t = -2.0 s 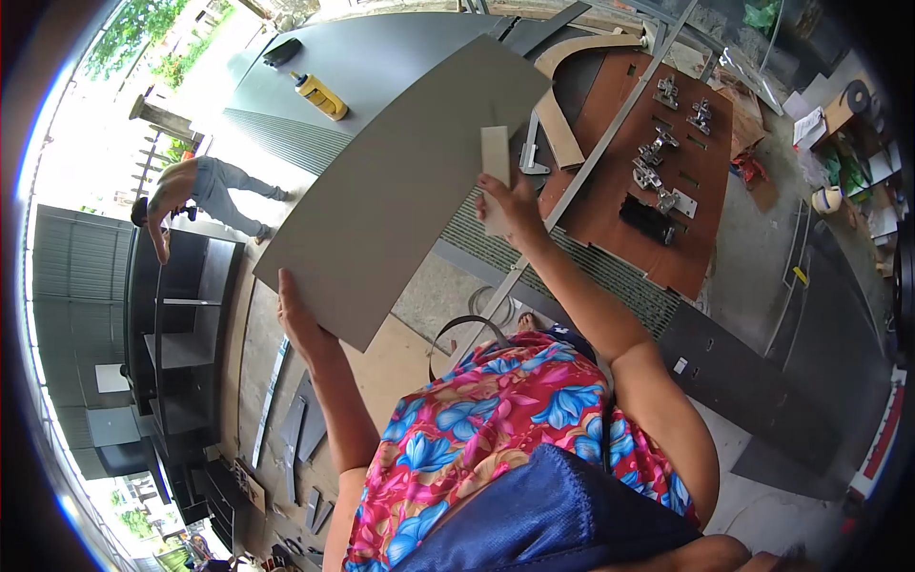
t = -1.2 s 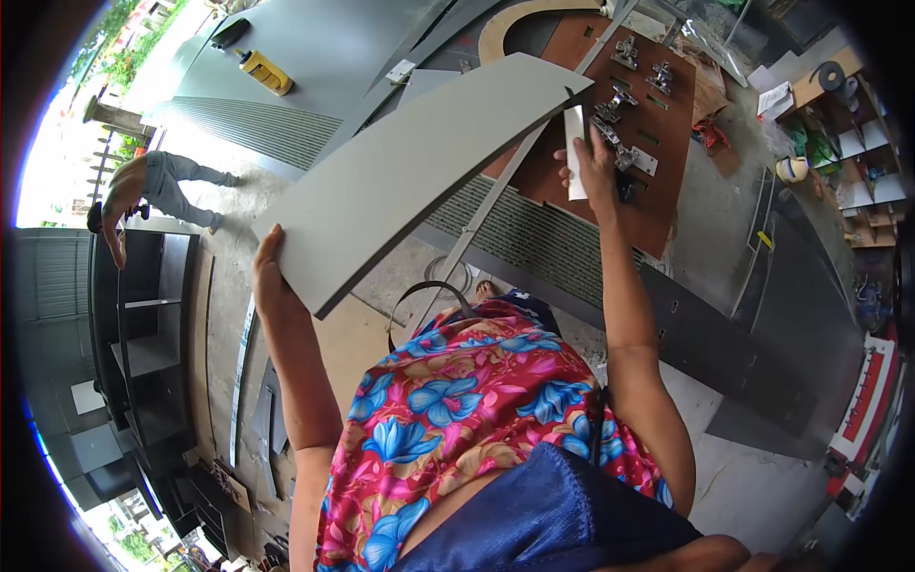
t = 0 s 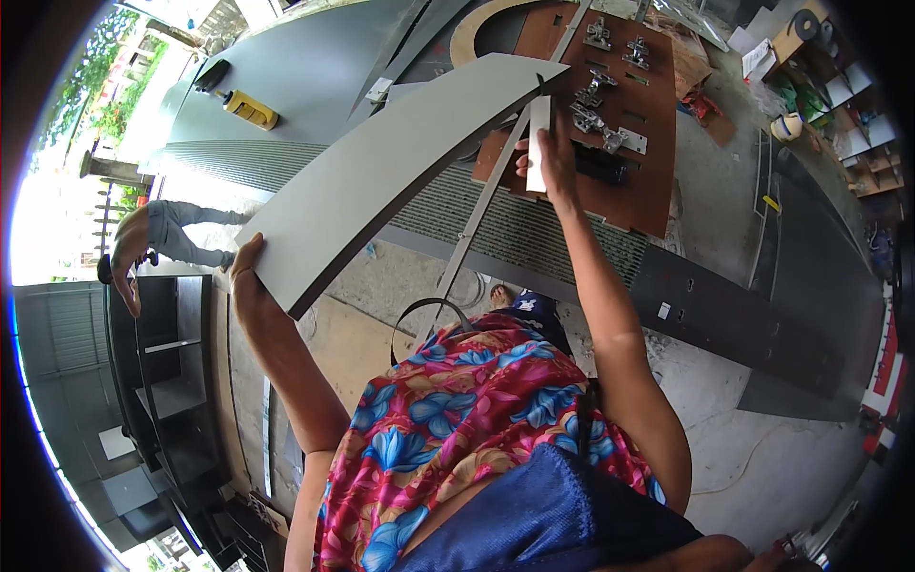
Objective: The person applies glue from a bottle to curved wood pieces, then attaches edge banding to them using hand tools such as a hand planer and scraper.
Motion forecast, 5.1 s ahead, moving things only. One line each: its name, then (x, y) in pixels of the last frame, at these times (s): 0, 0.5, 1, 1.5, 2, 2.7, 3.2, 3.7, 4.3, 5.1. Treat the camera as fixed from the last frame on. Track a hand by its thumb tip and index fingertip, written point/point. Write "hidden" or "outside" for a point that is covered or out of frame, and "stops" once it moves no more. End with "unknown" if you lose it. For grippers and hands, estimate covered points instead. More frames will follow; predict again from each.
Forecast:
grey-beige rectangular panel: (379, 169) (382, 160) (383, 160) (386, 162) (380, 167) (375, 204) (344, 185) (306, 111) (319, 92) (311, 88)
scraper blade with pale block: (539, 140) (556, 113) (557, 120) (554, 127) (433, 229) (518, 212) (476, 158) (365, 68) (380, 70) (487, 148)
left hand: (259, 235)/(270, 225) (261, 230)/(273, 220) (262, 230)/(272, 221) (266, 232)/(274, 222) (268, 228)/(275, 223) (292, 262)/(290, 244) (285, 266)/(278, 250) (270, 179)/(264, 182) (286, 151)/(298, 167) (321, 157)/(315, 139)
right hand: (541, 129)/(547, 107) (556, 101)/(555, 94) (558, 107)/(558, 93) (553, 117)/(556, 96) (439, 255)/(442, 201) (504, 220)/(507, 191) (464, 159)/(469, 154) (353, 73)/(362, 69) (372, 73)/(373, 68) (476, 153)/(478, 132)

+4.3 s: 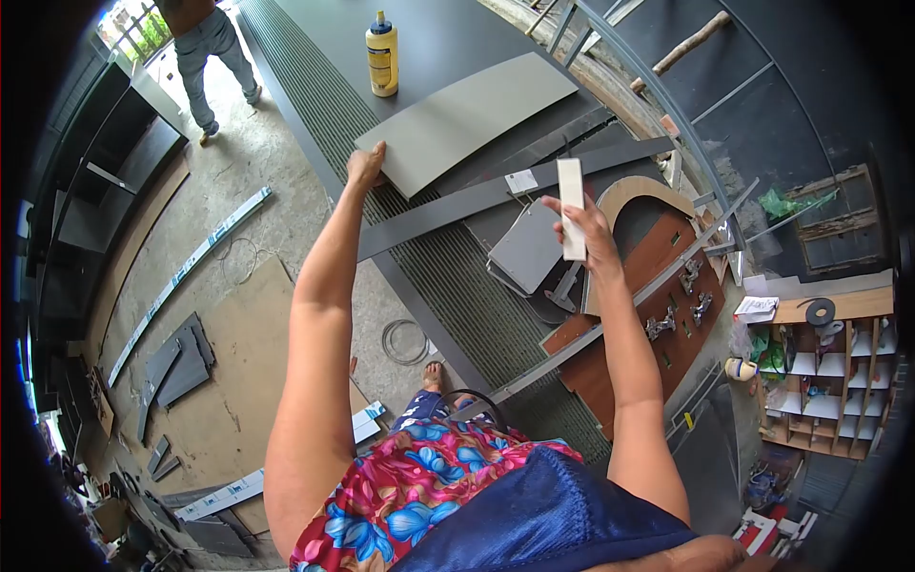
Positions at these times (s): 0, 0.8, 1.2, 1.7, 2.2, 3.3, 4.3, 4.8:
grey-beige rectangular panel: (465, 117) (473, 117) (477, 150) stops
scraper blade with pale block: (572, 206) (596, 365) (605, 399) (569, 414) (547, 415) (617, 341) (537, 379) (608, 335)
long thin grey strip: (543, 369) (543, 369) (543, 369) (514, 375) (502, 385) (494, 398) (480, 407) (472, 404)
left hand: (384, 140)/(377, 162) (419, 190)/(426, 163) (427, 299)/(426, 267) (463, 421)/(454, 401) (433, 432)/(426, 414) (366, 456)/(365, 441) (346, 462)/(340, 456) (343, 462)/(334, 441)
right hand: (567, 207)/(563, 190) (591, 369)/(594, 339) (597, 406)/(630, 374) (565, 427)/(588, 396) (550, 431)/(563, 397) (605, 363)/(623, 333) (540, 404)/(557, 366) (603, 353)/(621, 321)

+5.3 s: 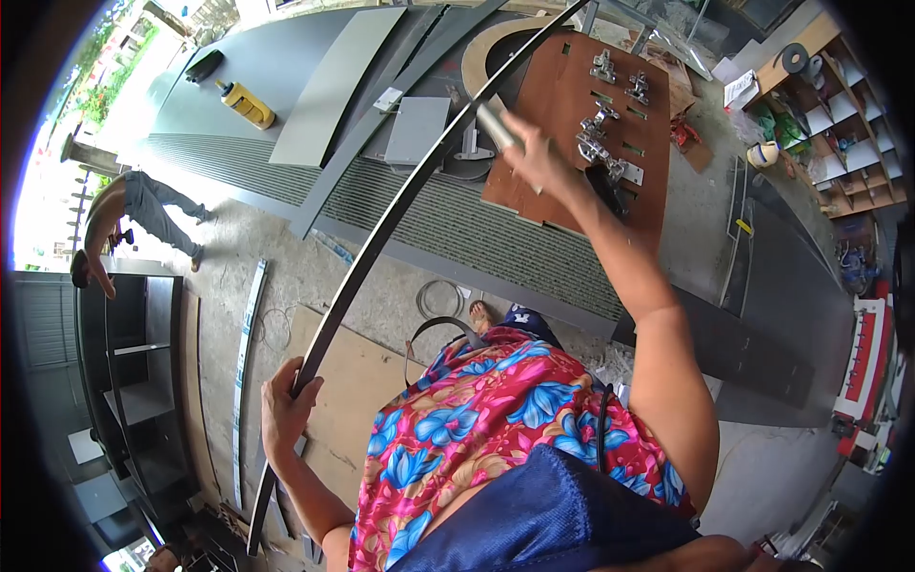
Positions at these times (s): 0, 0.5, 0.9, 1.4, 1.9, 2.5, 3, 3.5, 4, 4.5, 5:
scraper blade with pale block: (499, 130) (448, 198) (418, 264) (472, 153) (501, 136) (487, 141) (484, 154) (494, 158) (532, 99) (493, 127) (458, 201)
long thin grey strip: (380, 236) (369, 244) (361, 260) (373, 239) (393, 244) (391, 237) (364, 277) (378, 270) (395, 255) (410, 242) (413, 232)
left hand: (317, 383)/(311, 368) (309, 380)/(305, 380) (308, 375)/(304, 381) (314, 382)/(303, 400) (333, 389)/(336, 402) (328, 382)/(329, 404) (322, 381)/(320, 398) (331, 385)/(316, 402) (334, 414)/(333, 427) (339, 422)/(333, 415) (416, 275)/(392, 258)
right hand: (511, 139)/(508, 101) (472, 203)/(456, 166) (445, 273)/(420, 231) (486, 174)/(478, 136) (511, 154)/(509, 121) (501, 158)/(496, 126) (486, 173)/(484, 138) (497, 180)/(494, 146) (531, 115)/(536, 87) (468, 121)/(481, 117) (443, 195)/(452, 184)

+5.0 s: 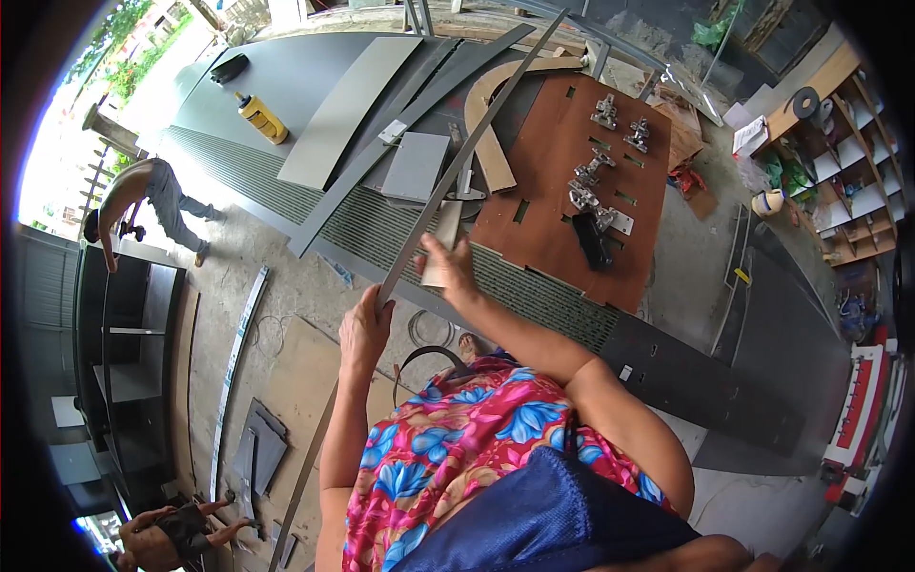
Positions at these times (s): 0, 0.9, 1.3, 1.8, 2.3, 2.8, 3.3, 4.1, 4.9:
scraper blade with pale block: (442, 240) (462, 196) (476, 171) (476, 214) (487, 242) (568, 224) (583, 159) (534, 132) (582, 88)
long thin grey strip: (397, 266) (371, 293) (365, 298) (345, 393) (392, 407) (454, 260) (442, 235) (405, 220) (415, 224)
left hand: (396, 306)/(376, 287) (325, 392)/(314, 389) (323, 396)/(310, 390) (344, 420)/(333, 422) (395, 444)/(379, 454) (380, 424)/(365, 443) (310, 371)/(290, 384) (266, 353)/(249, 366) (263, 349)/(248, 349)
right hand: (428, 234)/(439, 223) (471, 211)/(470, 182) (479, 190)/(480, 165) (477, 221)/(467, 189) (487, 248)/(470, 217) (574, 247)/(579, 200) (585, 180)/(593, 149) (539, 145)/(544, 124) (581, 94)/(588, 85)

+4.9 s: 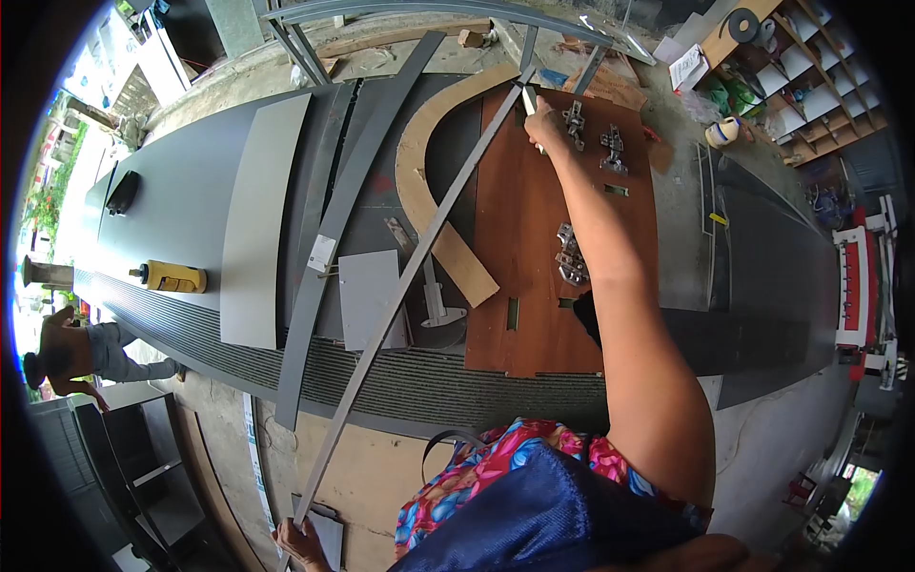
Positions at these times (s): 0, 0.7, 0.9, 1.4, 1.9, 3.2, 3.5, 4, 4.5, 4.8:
scraper blade with pale block: (530, 106) (437, 323) (487, 237) (490, 198) (469, 254) (511, 198) (513, 133) (520, 108) (480, 255) (452, 341)
long thin grey strip: (386, 322) (367, 363) (375, 374) (368, 379) (366, 385) (384, 388) (387, 363) (380, 357) (383, 378) (380, 411)
left hand: (307, 515)/(294, 520) (316, 518)/(304, 527) (327, 529)/(315, 536) (320, 543)/(316, 557) (322, 544)/(318, 557) (332, 543)/(340, 555) (331, 544)/(342, 553) (329, 542)/(339, 553) (331, 530)/(340, 542) (330, 533)/(338, 544)
right hand: (533, 116)/(536, 98) (454, 334)/(443, 293) (499, 256)/(499, 219) (496, 210)/(497, 177) (482, 270)/(479, 233) (512, 221)/(515, 189) (520, 145)/(519, 118) (524, 121)/(521, 97) (492, 272)/(484, 232) (473, 360)/(458, 324)

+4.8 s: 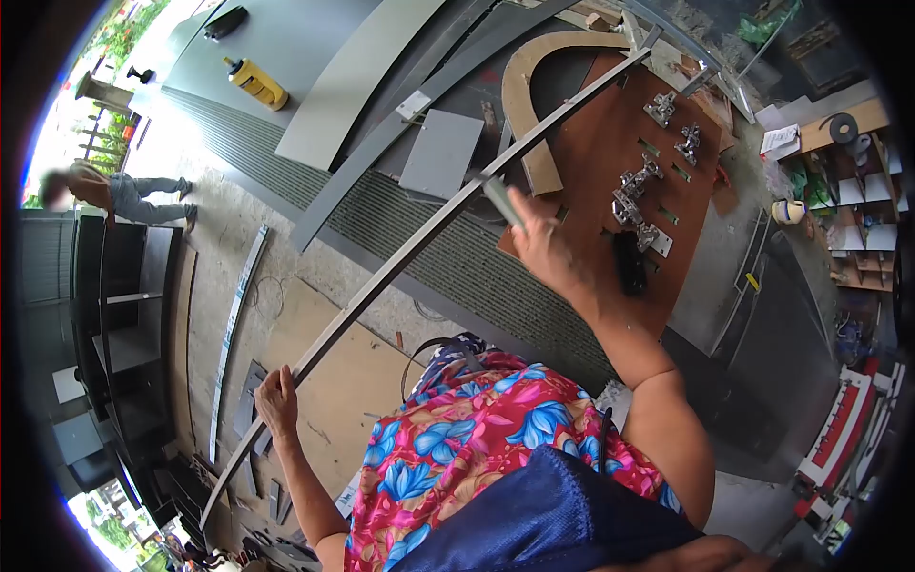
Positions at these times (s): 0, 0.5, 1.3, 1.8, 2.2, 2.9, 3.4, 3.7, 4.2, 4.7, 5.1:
scraper blade with pale block: (505, 203) (455, 256) (512, 217) (497, 243) (500, 240) (505, 236) (521, 216) (529, 198) (491, 231) (564, 147) (587, 113)
long thin grey strip: (396, 263) (380, 279) (388, 283) (386, 287) (381, 292) (381, 293) (389, 287) (392, 279) (397, 268) (405, 260) (411, 246)
left hand: (284, 365)/(284, 384) (288, 366)/(283, 385) (307, 386)/(295, 408) (307, 388)/(293, 408) (306, 389)/(287, 407) (308, 389)/(287, 408) (310, 386)/(292, 402) (309, 385)/(295, 401) (301, 378)/(292, 393) (298, 378)/(296, 398) (292, 378)/(290, 390)
right hand: (516, 229)/(517, 190) (474, 275)/(472, 234) (516, 239)/(523, 202) (507, 264)/(515, 225) (510, 262)/(515, 220) (509, 260)/(514, 219) (525, 239)/(532, 202) (531, 220)/(544, 184) (503, 257)/(501, 221) (567, 164)/(576, 139) (588, 126)/(597, 104)

